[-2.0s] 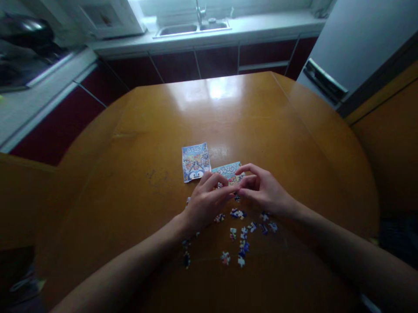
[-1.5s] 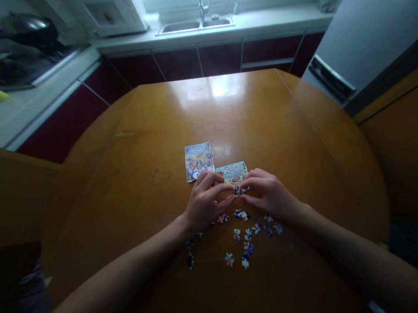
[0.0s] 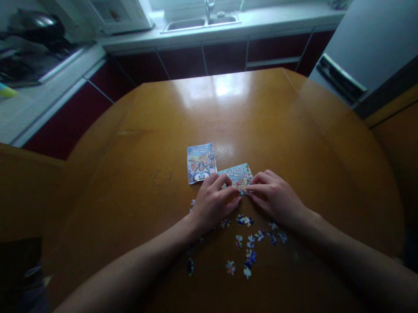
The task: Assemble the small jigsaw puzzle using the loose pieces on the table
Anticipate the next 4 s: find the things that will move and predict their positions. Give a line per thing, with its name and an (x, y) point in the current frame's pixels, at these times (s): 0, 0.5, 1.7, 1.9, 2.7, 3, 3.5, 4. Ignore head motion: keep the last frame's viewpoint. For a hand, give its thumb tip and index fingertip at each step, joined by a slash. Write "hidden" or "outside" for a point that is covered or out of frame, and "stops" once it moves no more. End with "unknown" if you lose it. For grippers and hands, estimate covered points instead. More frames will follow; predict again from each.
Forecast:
left hand: (239, 196)/(237, 194) (238, 197)/(241, 198) (222, 186)/(229, 185) (223, 188)/(231, 187) (232, 198)/(242, 196) (231, 198)/(242, 195) (183, 171)/(190, 165) (192, 201)/(195, 199)
right hand: (250, 193)/(245, 193) (249, 197)/(245, 199) (253, 192)/(243, 189) (255, 191)/(245, 188) (252, 196)/(245, 198) (252, 195)/(244, 200) (275, 170)/(267, 174) (284, 165)/(276, 167)

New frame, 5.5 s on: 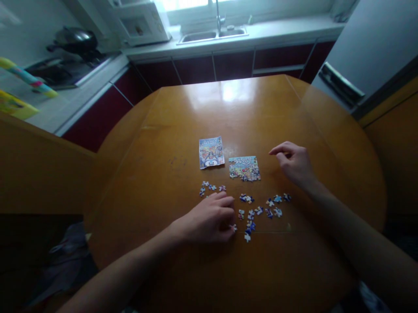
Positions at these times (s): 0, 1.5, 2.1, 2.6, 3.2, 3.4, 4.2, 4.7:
pink and white puzzle piece: (233, 229) hidden (241, 178) (241, 178) (240, 179) (240, 178) hidden hidden
left hand: (231, 227)/(231, 226) (240, 179)/(239, 179) (239, 179)/(239, 180) (236, 180)/(239, 180) (232, 177)/(240, 178) (233, 175)/(239, 179) (232, 175)/(241, 177) (212, 159)/(224, 159)
right hand: (278, 155)/(270, 157) (265, 162)/(259, 166) (251, 176)/(244, 180) (251, 177)/(244, 182) (251, 177)/(243, 181) (251, 177)/(243, 181) (251, 176)/(243, 178) (250, 172)/(246, 165)

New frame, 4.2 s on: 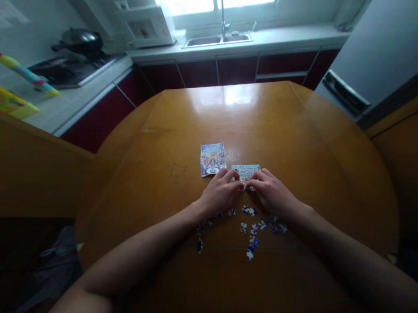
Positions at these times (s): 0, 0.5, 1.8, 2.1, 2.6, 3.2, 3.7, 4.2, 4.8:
pale multicolored puzzle piece: (244, 228) (244, 228) (244, 228) (244, 228) (244, 228) (244, 228) (244, 228) (244, 229) (234, 193)
left hand: (235, 185)/(244, 187) (215, 168)/(227, 169) (187, 171)/(194, 176) (191, 174)/(197, 178) (195, 176)/(201, 181) (199, 179)/(205, 184) (235, 223)/(243, 218) (243, 231)/(245, 228) (233, 197)/(232, 195)
right hand: (255, 187)/(246, 188) (254, 182)/(250, 175) (272, 167)/(269, 165) (275, 168)/(274, 166) stops

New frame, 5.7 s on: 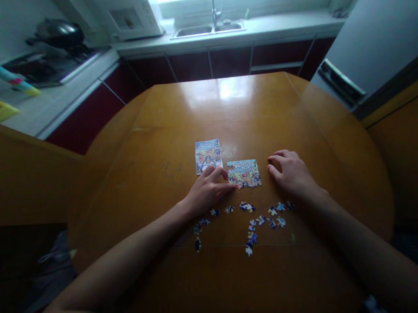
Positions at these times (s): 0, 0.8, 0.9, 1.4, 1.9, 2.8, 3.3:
left hand: (230, 189)/(237, 188) (218, 181)/(228, 181) (219, 184)/(228, 186) (215, 179)/(221, 185) (187, 172)/(195, 178) stops
right hand: (268, 165)/(268, 163) (268, 165)/(268, 163) (268, 165)/(267, 163) (269, 165)/(267, 162) (251, 186)/(243, 175) (243, 195)/(238, 179) (244, 186)/(242, 170)

